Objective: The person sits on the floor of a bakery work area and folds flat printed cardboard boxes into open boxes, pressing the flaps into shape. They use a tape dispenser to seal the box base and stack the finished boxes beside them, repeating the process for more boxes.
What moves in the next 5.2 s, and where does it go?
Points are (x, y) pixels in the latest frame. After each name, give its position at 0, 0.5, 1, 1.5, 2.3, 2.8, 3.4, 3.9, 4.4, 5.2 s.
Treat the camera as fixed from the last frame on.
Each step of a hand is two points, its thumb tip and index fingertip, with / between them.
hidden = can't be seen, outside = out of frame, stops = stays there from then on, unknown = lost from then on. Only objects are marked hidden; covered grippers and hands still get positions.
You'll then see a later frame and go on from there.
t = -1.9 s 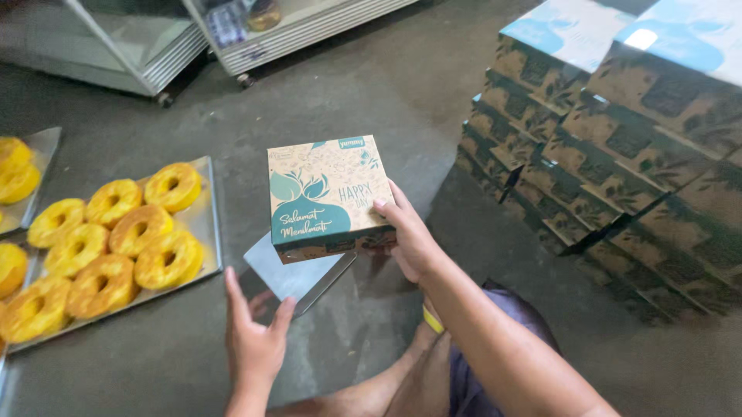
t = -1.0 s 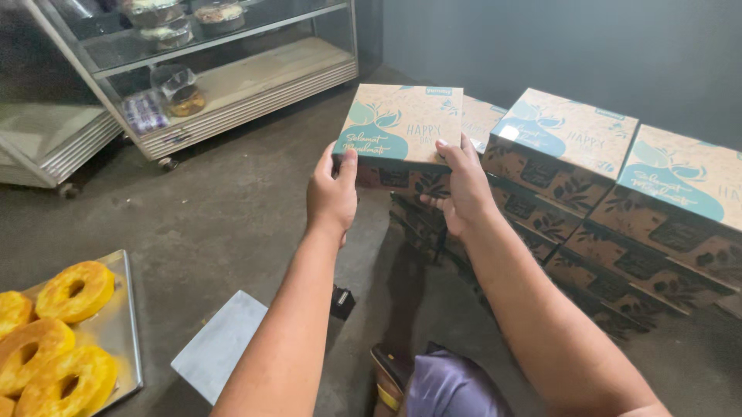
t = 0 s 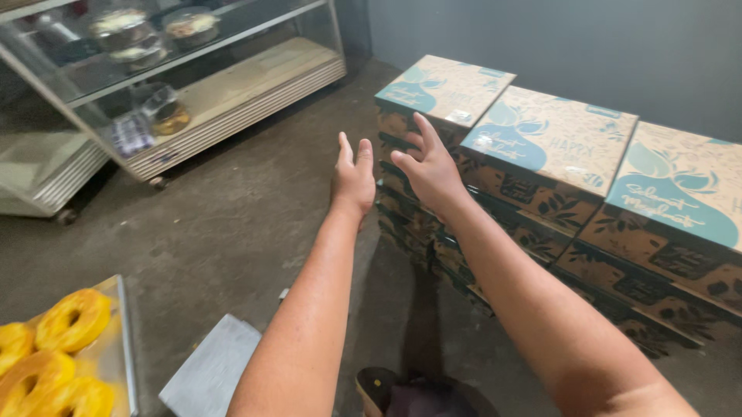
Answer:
left hand: (368, 141)/(341, 133) (192, 294)/(149, 285) outside outside outside outside outside outside outside outside
right hand: (395, 154)/(420, 114) (268, 242)/(278, 201) outside outside outside outside outside outside outside outside

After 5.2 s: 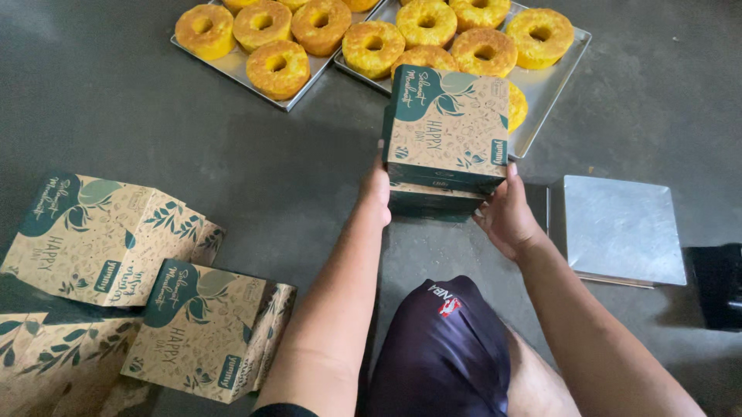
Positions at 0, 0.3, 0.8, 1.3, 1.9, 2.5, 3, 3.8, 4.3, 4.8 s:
brown and teal printed cardboard box: (199, 330) (199, 330) (199, 330) (199, 330) (214, 313) (273, 273) (313, 236) (321, 188) (281, 245) (327, 234)
brown and teal printed cardboard box: (274, 342) (274, 342) (274, 342) (274, 342) (264, 341) (306, 322) (323, 290) (327, 244) (332, 209) (332, 209)
left hand: (381, 141)/(404, 153) (344, 155)/(348, 158) (246, 236)/(196, 211) (180, 300)/(105, 293) (210, 342)/(207, 343) (233, 294)/(257, 276) (263, 233)/(292, 229) (278, 206)/(282, 208) (242, 254)/(232, 235) (260, 192)/(301, 192)
right hand: (515, 165)/(472, 164) (510, 187)/(503, 180) (393, 186)/(413, 143) (246, 237)/(261, 183) (260, 282)/(271, 252) (315, 240)/(333, 252) (339, 225)/(343, 235) (344, 218)/(363, 204) (350, 207)/(355, 207) (373, 196)/(369, 168)

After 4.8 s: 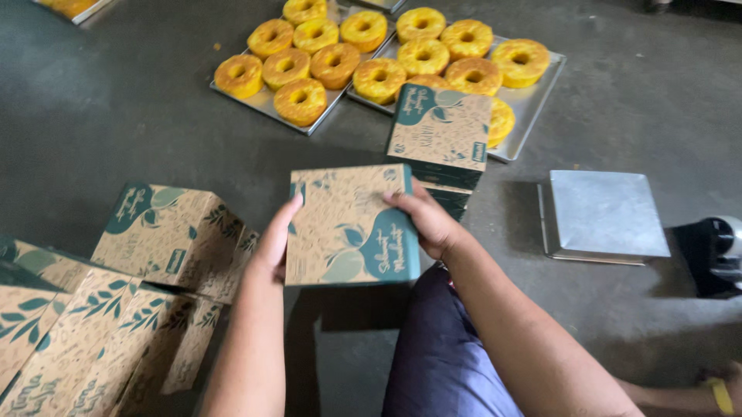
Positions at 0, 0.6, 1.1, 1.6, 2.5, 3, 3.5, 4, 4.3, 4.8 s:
brown and teal printed cardboard box: (351, 225) (558, 153) (636, 184) (622, 203) (608, 222) (605, 220) (608, 217) (615, 215) stops
left hand: (294, 197)/(325, 200) (496, 170)/(450, 135) (567, 173)/(562, 143) (577, 219)/(558, 187) (565, 258)/(553, 206) (551, 260)/(578, 225) (567, 258)/(583, 228) (594, 267)/(615, 242) (596, 270)/(619, 247) (596, 271)/(619, 248)
right hand: (387, 192)/(382, 173) (619, 162)/(625, 150) (677, 234)/(681, 194) (648, 242)/(656, 220) (611, 283)/(657, 243) (613, 280)/(624, 240) (618, 269)/(625, 242) (613, 272)/(632, 240) (708, 265)/outside (693, 271)/(730, 276)

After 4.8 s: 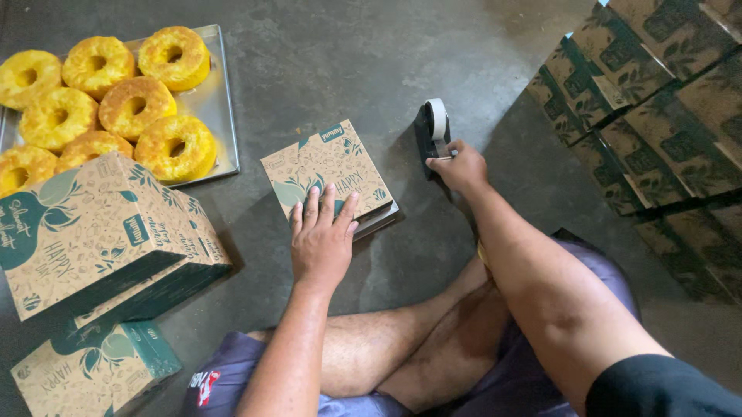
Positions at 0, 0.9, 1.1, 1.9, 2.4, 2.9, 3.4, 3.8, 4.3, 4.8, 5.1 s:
strip of clear tape: hidden hidden hidden (462, 180) (458, 188) (455, 191) (384, 189) (378, 208) (378, 212) stops
left hand: (355, 224)/(355, 193) (446, 213)/(427, 178) (439, 187)/(422, 161) (443, 166)/(434, 152) (456, 164)/(436, 149) (453, 172)/(432, 147) (374, 165)/(369, 164) (368, 186)/(363, 185) (371, 190)/(366, 189) (342, 187)/(301, 173) (303, 206)/(271, 217)
right hand: (424, 159)/(447, 143) (439, 144)/(445, 154) (436, 147)/(445, 156) (468, 197)/(467, 203) (452, 196)/(455, 203) (451, 204)/(455, 211) (394, 208)/(397, 217) (392, 223)/(393, 230) (390, 226)/(394, 233) (386, 224)/(392, 226) (386, 226)/(392, 227)

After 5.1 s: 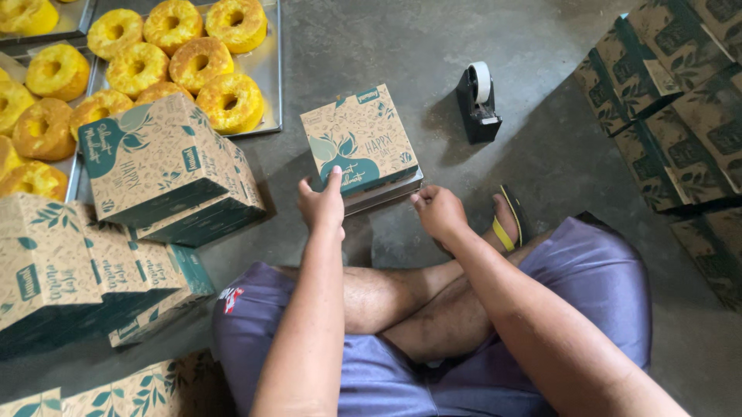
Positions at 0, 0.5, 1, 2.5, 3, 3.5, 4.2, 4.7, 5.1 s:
brown and teal printed cardboard box: (359, 141) (366, 157) (371, 161) (372, 160) (366, 150) (363, 149) (367, 126) (370, 116) (370, 116)
left hand: (337, 167)/(307, 176) (340, 181)/(314, 197) (341, 179)/(331, 180) (342, 175)/(345, 181) (328, 169)/(343, 175) (329, 170)/(338, 173) (357, 169)/(350, 162) (428, 176)/(416, 165) (482, 146)/(475, 127)
right hand: (413, 198)/(419, 201) (418, 215)/(422, 213) (421, 202)/(425, 201) (421, 171)/(428, 146) (415, 177)/(430, 160) (410, 198)/(427, 186) (424, 150)/(440, 125) (492, 115)/(493, 120) (483, 119)/(486, 125)

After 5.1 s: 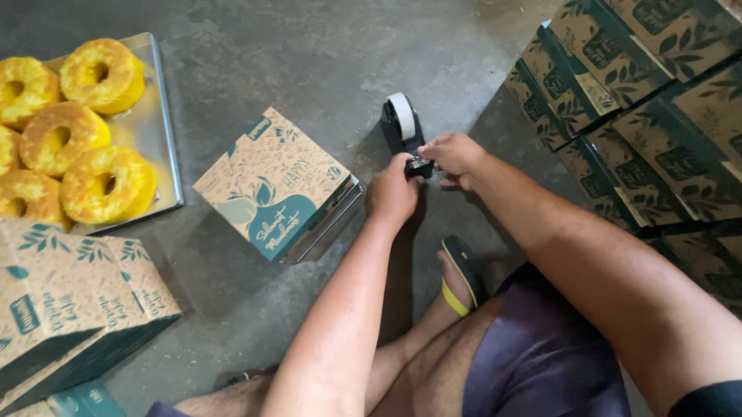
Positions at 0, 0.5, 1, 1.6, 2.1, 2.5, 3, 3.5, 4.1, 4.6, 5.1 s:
brown and teal printed cardboard box: (274, 185) (274, 185) (274, 185) (274, 185) (274, 185) (274, 185) (274, 185) (273, 179) (276, 183) (278, 215) (286, 207)
strip of clear tape: hidden (445, 192) (445, 197) (437, 206) (338, 222) (302, 241) (302, 244) (309, 245) (316, 249) (304, 248) (295, 248)
left hand: (417, 176)/(406, 156) (426, 173)/(414, 162) (434, 168)/(413, 157) (426, 181)/(394, 158) (305, 197)/(303, 193) (273, 220)/(266, 221) (274, 220)/(268, 220) (271, 218)/(270, 229) (278, 223)/(255, 233) (260, 230)/(277, 236) (256, 220)/(287, 230)
right hand: (411, 147)/(416, 153) (460, 209)/(456, 216) (453, 216)/(448, 221) (444, 226)/(443, 228) (371, 232)/(378, 228) (328, 256)/(337, 257) (326, 254)/(337, 254) (328, 256)/(330, 250) (337, 261)/(335, 256) (318, 257)/(325, 252) (311, 255)/(328, 254)

